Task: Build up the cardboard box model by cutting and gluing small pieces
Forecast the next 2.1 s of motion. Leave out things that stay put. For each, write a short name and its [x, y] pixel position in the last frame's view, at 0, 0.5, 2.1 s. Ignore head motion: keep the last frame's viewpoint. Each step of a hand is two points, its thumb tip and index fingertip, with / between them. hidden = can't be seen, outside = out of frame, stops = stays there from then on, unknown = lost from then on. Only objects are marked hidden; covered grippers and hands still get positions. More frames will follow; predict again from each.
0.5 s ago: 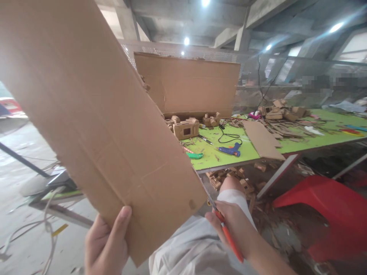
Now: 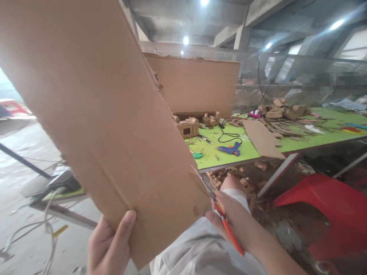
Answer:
left hand: [131, 209]/[128, 198] [131, 206]/[128, 198] [137, 210]/[136, 202]
right hand: [207, 211]/[213, 211] [209, 213]/[218, 220] [201, 203]/[208, 207]

